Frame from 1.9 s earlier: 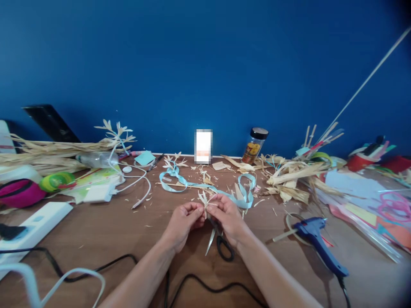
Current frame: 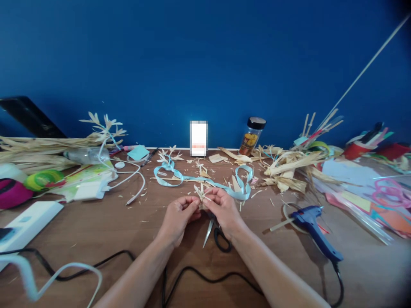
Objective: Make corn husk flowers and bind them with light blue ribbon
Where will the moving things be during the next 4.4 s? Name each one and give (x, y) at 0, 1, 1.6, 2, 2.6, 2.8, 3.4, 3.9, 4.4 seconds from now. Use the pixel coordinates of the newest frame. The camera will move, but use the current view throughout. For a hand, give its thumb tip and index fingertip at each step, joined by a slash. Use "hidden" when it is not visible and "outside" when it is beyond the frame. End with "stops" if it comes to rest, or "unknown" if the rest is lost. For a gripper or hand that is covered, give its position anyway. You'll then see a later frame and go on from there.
small corn husk flower: (202, 194) (201, 194) (200, 195) (200, 195) (200, 193) (200, 194) (191, 190) (193, 191) (194, 192)
left hand: (200, 200)/(200, 203) (201, 203)/(201, 203) (200, 204)/(200, 206) (201, 204)/(200, 208) (201, 201)/(201, 199) (201, 202)/(202, 199) (195, 197)/(194, 197) (196, 199)/(194, 199) (199, 201)/(201, 206)
right hand: (204, 199)/(206, 193) (204, 199)/(209, 194) (204, 201)/(207, 195) (205, 202)/(206, 195) (205, 197)/(211, 192) (204, 198)/(212, 193) (208, 199)/(207, 198) (200, 202)/(199, 203) (200, 201)/(201, 210)

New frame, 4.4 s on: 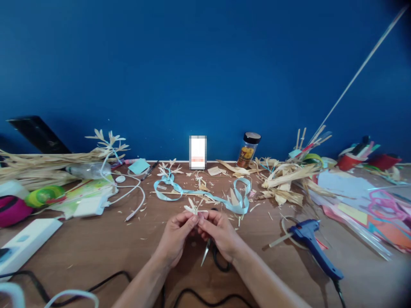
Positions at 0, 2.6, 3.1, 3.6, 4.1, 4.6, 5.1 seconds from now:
blue hot glue gun: (308, 235) (298, 218) (263, 224) (258, 224) (247, 221) (249, 216) (246, 224)
left hand: (198, 218)/(201, 222) (192, 214)/(192, 214) (190, 219)/(189, 219) (196, 220)/(196, 219) (193, 223)/(194, 220) (197, 226)/(196, 220) (196, 221)/(196, 222)
right hand: (199, 218)/(200, 226) (295, 238)/(288, 236) (269, 241)/(260, 235) (267, 244)/(258, 239) (263, 233)/(250, 234) (262, 225)/(251, 237) (260, 233)/(244, 235)

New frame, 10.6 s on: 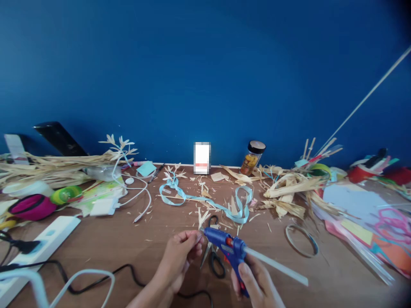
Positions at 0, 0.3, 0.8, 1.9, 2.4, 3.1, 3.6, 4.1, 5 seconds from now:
small corn husk flower: (201, 220) (201, 220) (202, 220) (201, 217) (201, 219) (192, 240) (181, 271) (185, 248) (195, 233)
blue hot glue gun: (231, 246) (231, 246) (233, 244) (235, 241) (232, 244) (253, 253) (314, 253) (312, 256) (312, 256)
short flat corn husk strip: hidden hidden hidden hidden hidden (215, 235) (215, 235) (215, 235) (202, 230)
left hand: (203, 233)/(201, 238) (201, 231)/(202, 237) (202, 232)/(203, 238) (204, 232)/(205, 235) (203, 231)/(203, 236) (196, 258)/(195, 254) (188, 306)/(183, 286) (187, 274)/(187, 263) (196, 252)/(197, 241)
right hand: (241, 262)/(231, 259) (240, 262)/(231, 263) (240, 260)/(231, 260) (243, 256)/(238, 276) (241, 259)/(229, 256) (262, 275)/(250, 278) (316, 270)/(321, 264) (270, 279)/(269, 276) (203, 241)/(210, 239)

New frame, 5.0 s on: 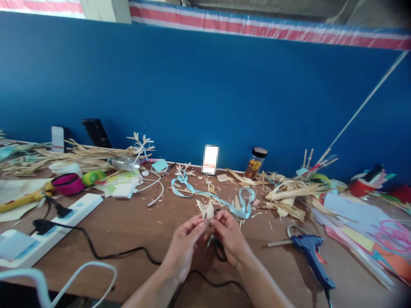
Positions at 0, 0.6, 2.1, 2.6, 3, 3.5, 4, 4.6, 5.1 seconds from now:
small corn husk flower: (204, 210) (201, 211) (202, 216) (197, 217) (196, 218) (193, 202) (201, 194) (205, 199) (209, 203)
short flat corn husk strip: (210, 212) (210, 220) (213, 225) (224, 227) (217, 224) (217, 228) (219, 215) (214, 211) (213, 214)
left hand: (205, 224)/(206, 218) (202, 225)/(201, 222) (205, 231)/(205, 229) (201, 232)/(201, 230) (200, 233)/(199, 229) (197, 217)/(194, 212) (205, 205)/(204, 203) (208, 211)/(207, 208) (211, 215)/(211, 212)
right hand: (211, 218)/(217, 219) (208, 220)/(210, 220) (218, 221)/(217, 223) (225, 215)/(222, 217) (218, 225)/(217, 223) (221, 231)/(215, 230) (226, 213)/(220, 211) (218, 207)/(219, 204) (217, 210)/(218, 206)

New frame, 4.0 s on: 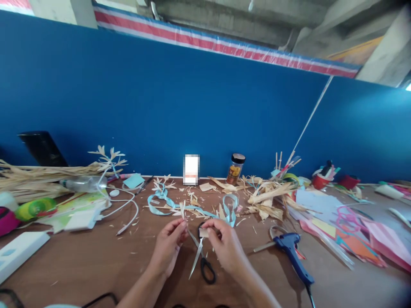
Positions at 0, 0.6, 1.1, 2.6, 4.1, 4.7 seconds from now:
small corn husk flower: (182, 210) (187, 216) (192, 219) (197, 225) stops
short flat corn husk strip: (204, 232) (197, 227) (197, 231) (200, 233) (198, 235) (197, 238)
left hand: (187, 223)/(186, 220) (190, 230)/(190, 225) (194, 233)/(195, 229) (196, 237)/(197, 236) (196, 232)/(195, 231) (196, 234)/(199, 238)
right hand: (210, 229)/(204, 227) (202, 222)/(202, 218) (201, 226)/(202, 221) (201, 226)/(206, 225) (201, 228)/(207, 226) (199, 231)/(204, 226)

